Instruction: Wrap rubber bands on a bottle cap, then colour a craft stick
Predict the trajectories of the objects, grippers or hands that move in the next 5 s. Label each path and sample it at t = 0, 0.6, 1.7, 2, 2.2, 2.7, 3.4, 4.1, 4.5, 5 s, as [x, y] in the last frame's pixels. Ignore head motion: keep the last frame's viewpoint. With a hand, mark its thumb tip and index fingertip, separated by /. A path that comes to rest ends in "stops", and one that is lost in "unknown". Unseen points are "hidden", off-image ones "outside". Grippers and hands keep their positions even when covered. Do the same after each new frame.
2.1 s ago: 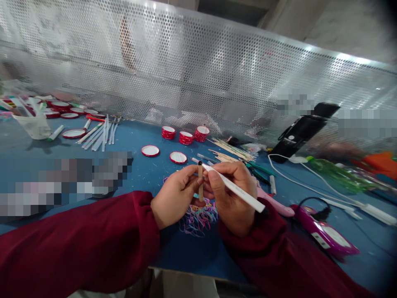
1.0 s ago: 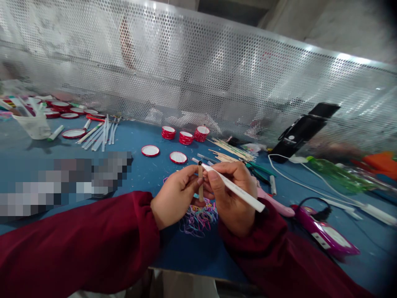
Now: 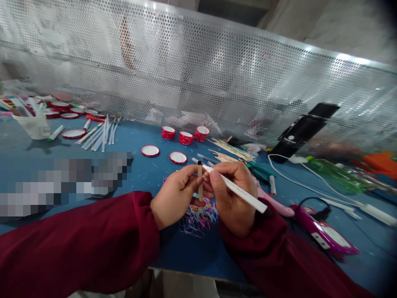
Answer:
left hand: [211, 177]/[213, 178] [213, 177]/[213, 178] [209, 181]/[211, 179] [209, 180]/[211, 179] [209, 180]/[210, 179] [212, 179]/[211, 178] [211, 176]/[211, 182] [213, 175]/[212, 181] [212, 176]/[212, 180] [211, 177]/[207, 183]

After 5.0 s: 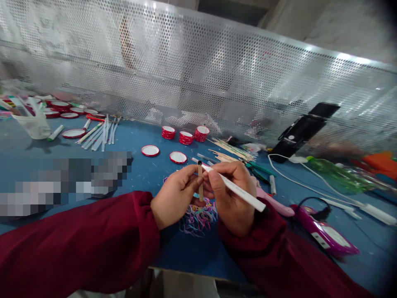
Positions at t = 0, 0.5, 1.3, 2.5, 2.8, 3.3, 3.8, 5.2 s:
wooden craft stick with black tip: [200, 181] [200, 181] [201, 180] [197, 177] [196, 177] [196, 176] [195, 177] [195, 174]
white marker pen: [235, 189] [236, 189] [235, 188] [234, 184] [231, 185] [227, 186] [229, 188] [229, 179]
left hand: [211, 176]/[207, 183] [213, 177]/[207, 183] [211, 176]/[208, 180] [208, 170]/[208, 173] [206, 170]/[205, 175] [206, 170]/[204, 176] [207, 168]/[207, 174] [205, 168]/[201, 172]
right hand: [211, 172]/[213, 172] [212, 172]/[213, 173] [212, 172]/[213, 172] [217, 170]/[218, 163] [210, 171]/[210, 168] [206, 172]/[209, 170] [206, 174]/[209, 171] [209, 167]/[211, 166]

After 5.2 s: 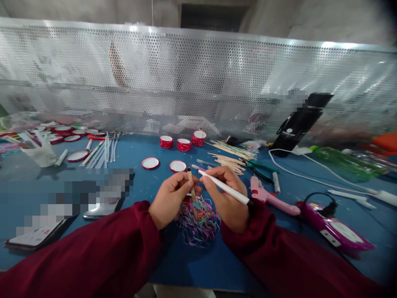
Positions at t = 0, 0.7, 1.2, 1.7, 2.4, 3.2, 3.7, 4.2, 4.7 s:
wooden craft stick with black tip: [192, 185] [192, 184] [194, 184] [195, 186] [203, 178] [208, 190] [214, 190] [211, 194] [208, 197]
white marker pen: [224, 187] [221, 185] [219, 185] [220, 187] [224, 182] [237, 188] [244, 190] [247, 195] [246, 203]
left hand: [200, 179]/[198, 182] [202, 179]/[200, 182] [204, 182]/[200, 191] [205, 182]/[202, 191] [215, 176]/[208, 185] [216, 179]/[211, 191] [221, 180]/[217, 189] [220, 184]/[215, 194] [215, 190]/[213, 199]
right hand: [204, 176]/[206, 175] [203, 175]/[203, 173] [201, 176]/[203, 174] [201, 177]/[203, 175] [208, 171]/[208, 169] [217, 177]/[217, 176] [223, 179]/[223, 177] [226, 182]/[226, 180] [219, 190]/[223, 188]

